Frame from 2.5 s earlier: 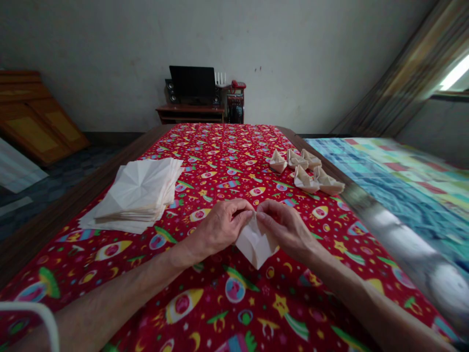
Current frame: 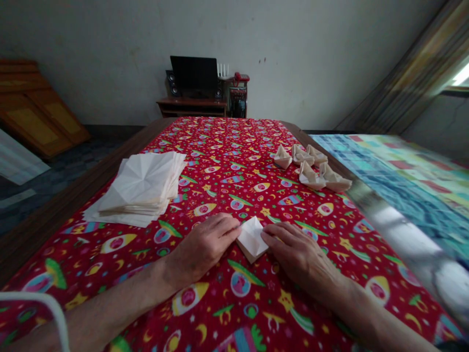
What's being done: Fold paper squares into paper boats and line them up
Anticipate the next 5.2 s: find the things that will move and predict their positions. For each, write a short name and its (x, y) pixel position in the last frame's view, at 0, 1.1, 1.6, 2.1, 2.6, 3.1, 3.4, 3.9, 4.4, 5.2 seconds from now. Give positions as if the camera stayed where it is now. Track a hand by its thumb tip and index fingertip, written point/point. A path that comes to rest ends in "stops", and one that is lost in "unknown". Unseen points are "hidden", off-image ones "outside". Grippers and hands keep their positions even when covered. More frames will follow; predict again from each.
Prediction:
white folded paper square: (253, 239) (250, 238) (249, 238) (251, 239) (254, 240) (251, 239) (253, 233) (251, 197) stops
left hand: (237, 238)/(244, 235) (238, 242)/(244, 240) (228, 241)/(239, 237) (238, 260)/(255, 239) (251, 238)/(262, 225) (240, 250)/(252, 233) (239, 239)/(250, 233) (245, 205)/(250, 205) (244, 200)/(247, 202) (244, 195)/(242, 198)
right hand: (272, 246)/(259, 240) (263, 258)/(251, 248) (262, 258)/(251, 250) (264, 273)/(251, 242) (271, 263)/(258, 245) (273, 256)/(257, 246) (277, 246)/(262, 238) (264, 203)/(257, 203) (261, 202)/(256, 202) (259, 194)/(259, 199)

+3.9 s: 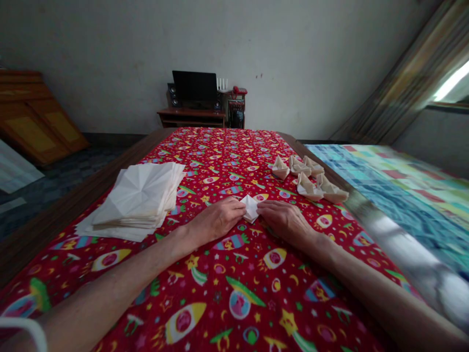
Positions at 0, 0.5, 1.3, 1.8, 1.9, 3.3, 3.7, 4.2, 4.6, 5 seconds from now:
white folded paper square: (250, 208) (249, 208) (249, 209) (248, 210) (248, 210) (247, 208) (246, 208) (248, 209) (250, 199) (251, 199)
left hand: (245, 216)/(249, 216) (243, 211)/(246, 214) (243, 206)/(241, 209) (240, 205)/(233, 209) (240, 205)/(232, 209) (232, 227)/(257, 214) (228, 225)/(244, 210) (237, 202)/(233, 207) (249, 191)/(247, 206) (248, 201)/(244, 185)
right hand: (263, 214)/(257, 214) (260, 214)/(256, 213) (258, 205)/(258, 210) (255, 203)/(260, 208) (255, 203)/(260, 208) (256, 210)/(245, 203) (266, 221)/(248, 209) (260, 213)/(252, 210) (253, 206)/(255, 212) (262, 194)/(263, 208)

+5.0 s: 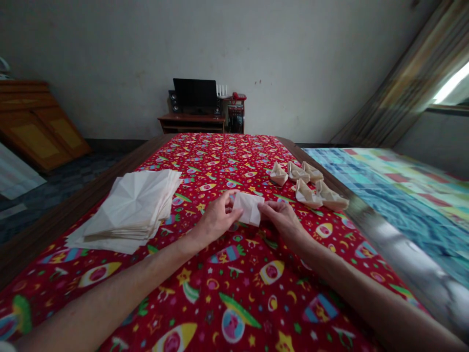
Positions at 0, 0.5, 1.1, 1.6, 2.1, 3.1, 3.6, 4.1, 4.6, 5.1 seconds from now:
white folded paper square: (248, 208) (241, 221) (242, 221) (240, 221) (240, 218) (240, 216) (244, 215) (241, 216) (239, 216) (236, 213)
left hand: (244, 210)/(240, 193) (236, 220)/(239, 202) (232, 238)/(245, 241) (231, 233)/(241, 229) (232, 227)/(237, 227) (230, 216)/(237, 210) (224, 235)/(247, 219) (217, 238)/(238, 220) (212, 230)/(227, 220) (212, 222)/(228, 214)
right hand: (258, 203)/(259, 217) (254, 221)/(253, 216) (253, 223)/(253, 226) (254, 235)/(247, 231) (252, 229)/(247, 230) (250, 215)/(257, 220) (251, 216)/(255, 218) (266, 237)/(247, 220) (253, 231)/(250, 223) (247, 219)/(250, 224)

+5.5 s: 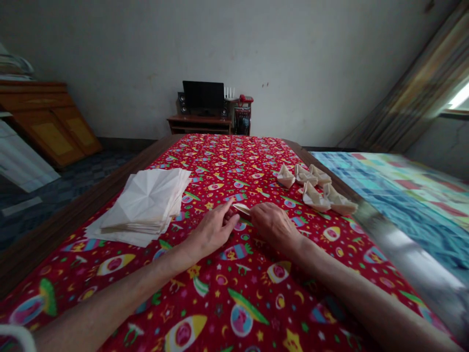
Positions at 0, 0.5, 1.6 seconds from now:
white folded paper square: (243, 209) (239, 212) (246, 224)
left hand: (237, 214)/(236, 199) (242, 217)/(246, 206) (240, 226)/(243, 229)
right hand: (254, 218)/(254, 222) (246, 222)/(244, 217) (256, 228)/(254, 228)

